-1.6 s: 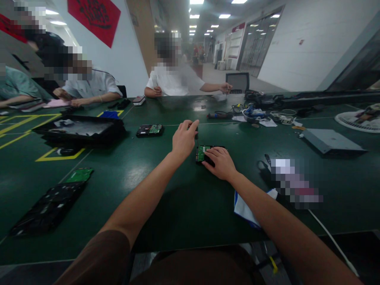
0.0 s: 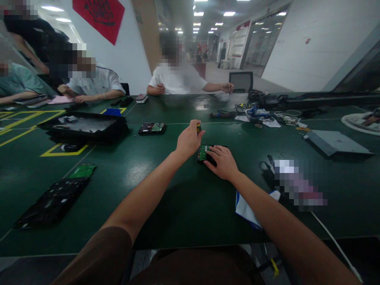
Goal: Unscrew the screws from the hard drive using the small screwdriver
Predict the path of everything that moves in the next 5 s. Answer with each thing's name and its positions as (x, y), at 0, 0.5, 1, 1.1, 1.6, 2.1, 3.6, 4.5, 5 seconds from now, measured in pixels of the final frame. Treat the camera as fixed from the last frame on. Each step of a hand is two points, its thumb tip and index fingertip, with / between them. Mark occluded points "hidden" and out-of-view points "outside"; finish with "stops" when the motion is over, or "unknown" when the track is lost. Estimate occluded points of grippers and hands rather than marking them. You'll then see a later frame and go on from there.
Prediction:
left hand: (202, 131)/(201, 122) (207, 134)/(203, 123) (203, 131)/(206, 124) (202, 130)/(205, 123) (201, 130)/(199, 124) (201, 130)/(203, 120) (200, 130)/(203, 123) (199, 130)/(205, 123) (209, 133)/(207, 126)

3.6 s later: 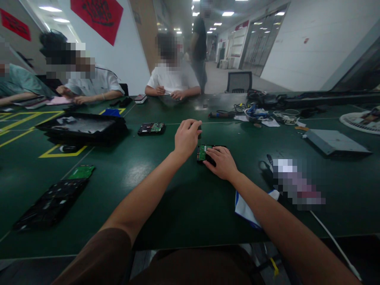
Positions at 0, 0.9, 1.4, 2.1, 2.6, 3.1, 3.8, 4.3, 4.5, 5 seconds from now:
left hand: (199, 130)/(202, 123) (198, 130)/(204, 123) (208, 133)/(205, 125) (207, 128)/(207, 129) (198, 126)/(201, 130) (199, 126)/(201, 130) (204, 127)/(205, 130) (203, 127)/(204, 129) (202, 127)/(202, 130) (199, 127)/(202, 131)

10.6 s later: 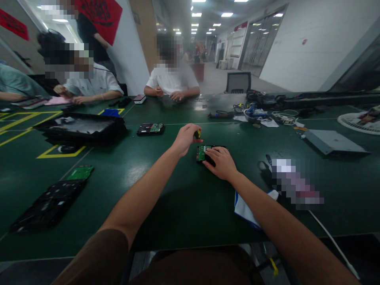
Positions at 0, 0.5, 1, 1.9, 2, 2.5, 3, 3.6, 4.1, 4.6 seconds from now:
left hand: (201, 127)/(201, 129) (203, 128)/(204, 131) (204, 128)/(205, 131) (205, 128)/(206, 132) (204, 128)/(205, 131) (203, 127)/(205, 129) (203, 127)/(205, 128) (204, 126)/(205, 130) (198, 127)/(204, 122) (202, 130)/(200, 127)

